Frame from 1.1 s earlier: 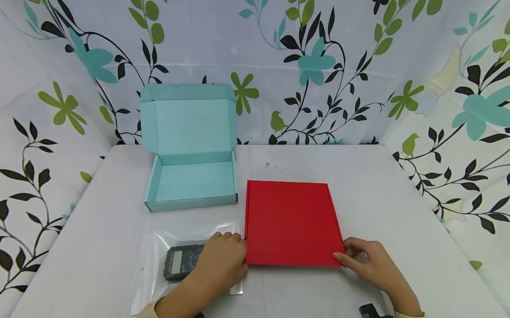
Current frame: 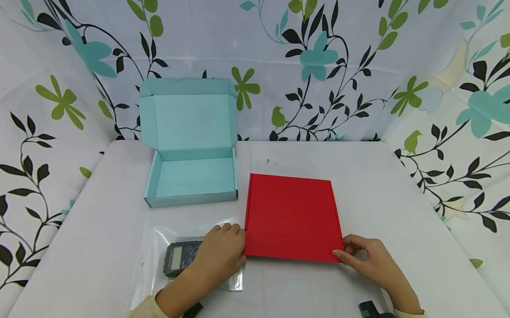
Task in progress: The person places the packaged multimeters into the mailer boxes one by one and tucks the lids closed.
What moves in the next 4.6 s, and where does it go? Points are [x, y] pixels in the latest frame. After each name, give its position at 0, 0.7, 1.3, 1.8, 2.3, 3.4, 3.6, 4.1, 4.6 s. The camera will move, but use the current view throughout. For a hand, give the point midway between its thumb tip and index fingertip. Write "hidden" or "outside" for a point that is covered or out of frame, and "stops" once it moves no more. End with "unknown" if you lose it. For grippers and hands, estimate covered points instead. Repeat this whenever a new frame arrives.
left hand: [237, 244] [245, 232] [248, 232] [249, 233] [248, 232] [252, 234] [241, 219] [144, 175] [147, 177]
right hand: [331, 251] [329, 239] [326, 236] [327, 237] [326, 236] [328, 236] [328, 235] [311, 238] [257, 250]

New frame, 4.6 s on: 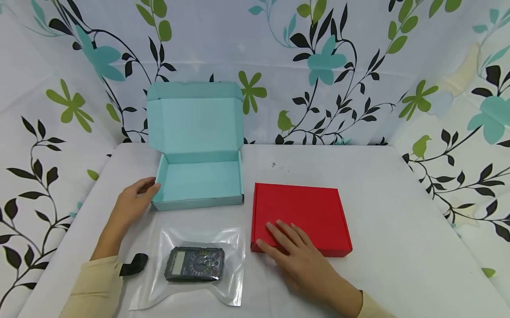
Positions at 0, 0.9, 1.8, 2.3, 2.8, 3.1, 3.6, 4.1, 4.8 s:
red mailer box: [300, 219] [337, 189] stops
light blue mailer box: [198, 163] [198, 163] [198, 163] [198, 163] [198, 163] [198, 165] [202, 170] [207, 180] [217, 192]
multimeter in clear plastic bag: [195, 264] [195, 264] [195, 264] [197, 267] [198, 266] [199, 267] [207, 268] [208, 264] [225, 231]
left hand: [154, 180] [155, 180] [154, 180] [155, 179] [155, 179] [155, 180] [158, 190] [161, 203] [174, 225]
right hand: [264, 255] [310, 203] [188, 282] [192, 276] [195, 274] [195, 275] [205, 275] [208, 268] [223, 237]

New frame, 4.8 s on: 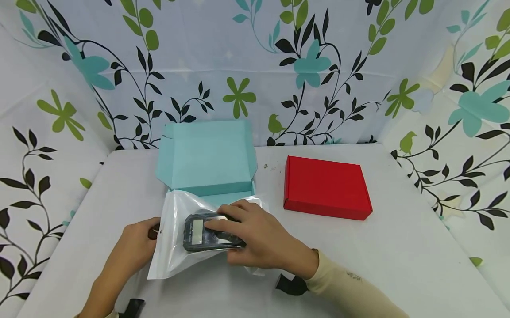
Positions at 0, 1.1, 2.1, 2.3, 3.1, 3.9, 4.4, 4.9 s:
light blue mailer box: [209, 194] [217, 216] [217, 218] stops
multimeter in clear plastic bag: [215, 231] [225, 228] [221, 236] stops
left hand: [167, 229] [168, 239] [167, 243] [166, 244] [167, 215] [167, 212] stops
right hand: [214, 237] [223, 234] [218, 241] [218, 242] [235, 198] [256, 173] stops

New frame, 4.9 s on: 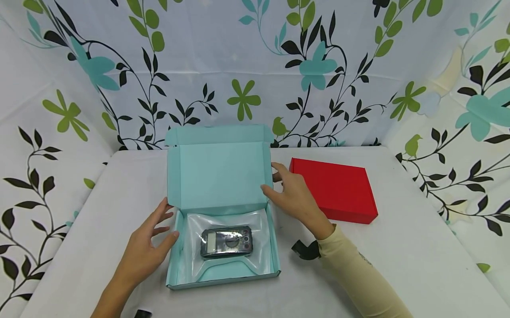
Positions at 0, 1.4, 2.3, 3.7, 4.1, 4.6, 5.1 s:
light blue mailer box: [222, 223] [222, 223] [221, 224] [221, 227] [221, 230] [221, 233] [221, 237]
right hand: [262, 176] [265, 168] [269, 178] [268, 183] [268, 188] [271, 197] [266, 202]

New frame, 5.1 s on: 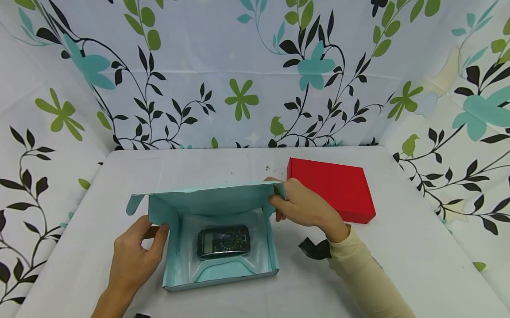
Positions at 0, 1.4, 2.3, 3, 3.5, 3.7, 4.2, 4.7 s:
light blue mailer box: [219, 238] [219, 244] [220, 246] [221, 245] [214, 245] stops
left hand: [162, 223] [147, 218] [137, 220] [133, 224] [131, 229] [129, 231] [130, 240] [130, 253]
right hand: [264, 203] [261, 222] [266, 222] [279, 222] [273, 225] [273, 224] [272, 231] [274, 238]

